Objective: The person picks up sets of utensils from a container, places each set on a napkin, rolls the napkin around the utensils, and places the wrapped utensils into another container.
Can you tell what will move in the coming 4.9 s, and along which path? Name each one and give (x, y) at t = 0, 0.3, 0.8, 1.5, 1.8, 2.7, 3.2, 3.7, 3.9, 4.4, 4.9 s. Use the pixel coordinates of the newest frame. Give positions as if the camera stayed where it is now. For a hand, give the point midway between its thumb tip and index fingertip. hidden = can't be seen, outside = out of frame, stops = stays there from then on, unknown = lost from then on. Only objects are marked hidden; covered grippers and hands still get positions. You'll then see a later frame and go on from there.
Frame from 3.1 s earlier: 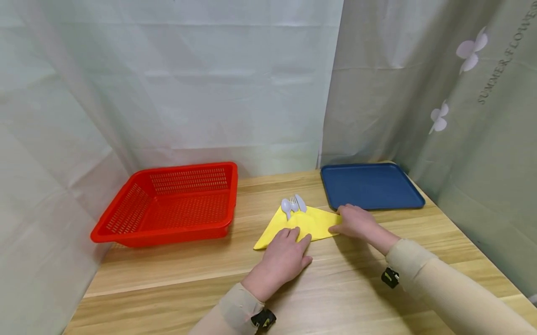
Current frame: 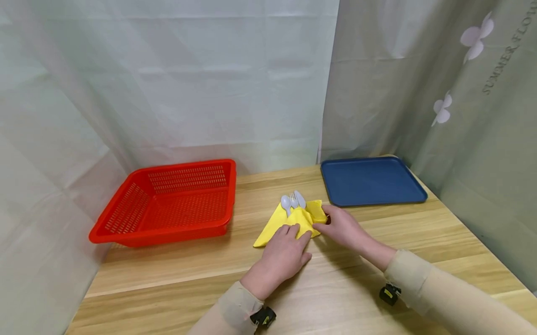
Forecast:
left hand: (301, 245) (301, 245) (301, 245) (301, 246) (298, 248) (294, 251) (289, 244) stops
right hand: (306, 222) (305, 224) (297, 225) (296, 229) (297, 231) (294, 234) (296, 235) (300, 239) (304, 239) (309, 244) (301, 235)

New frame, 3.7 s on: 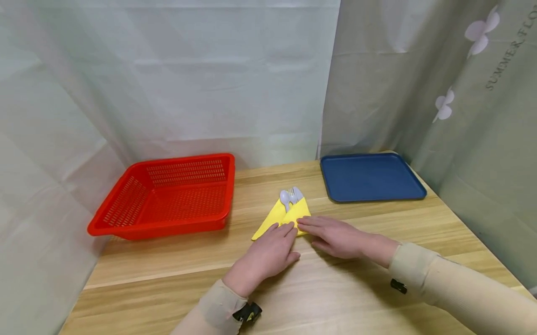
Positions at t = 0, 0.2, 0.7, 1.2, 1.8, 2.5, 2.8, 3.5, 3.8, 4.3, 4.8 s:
right hand: (297, 235) (301, 235) (307, 240) (299, 231) (300, 240) (295, 243) stops

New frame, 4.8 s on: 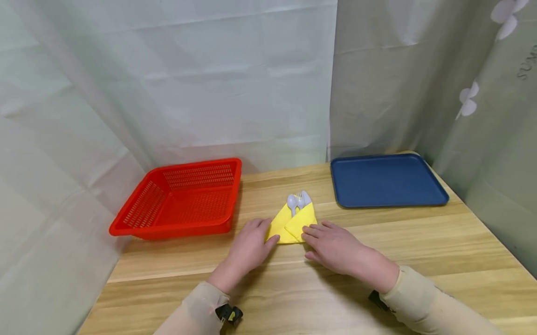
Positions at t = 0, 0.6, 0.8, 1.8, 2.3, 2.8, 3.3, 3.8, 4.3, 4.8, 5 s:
left hand: (266, 229) (263, 232) (262, 232) (262, 240) (263, 241) (266, 238) (269, 232) (272, 231) (278, 229) (283, 226) (287, 225)

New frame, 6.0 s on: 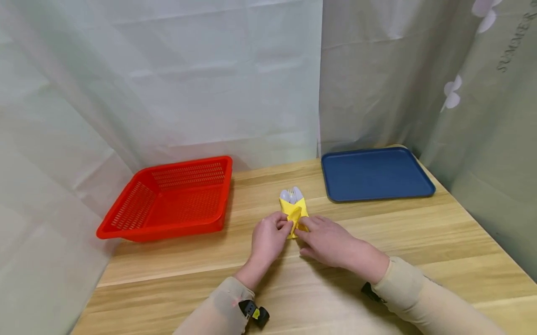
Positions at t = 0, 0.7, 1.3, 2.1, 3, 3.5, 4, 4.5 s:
left hand: (283, 223) (286, 224) (288, 232) (293, 240) (290, 233) (288, 224) (292, 239) (292, 246)
right hand: (290, 243) (297, 246) (305, 251) (304, 242) stops

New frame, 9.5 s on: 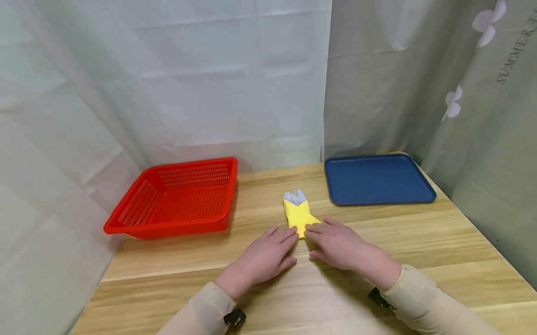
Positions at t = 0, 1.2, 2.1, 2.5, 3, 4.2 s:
left hand: (289, 248) (282, 237) (279, 227) (280, 224) stops

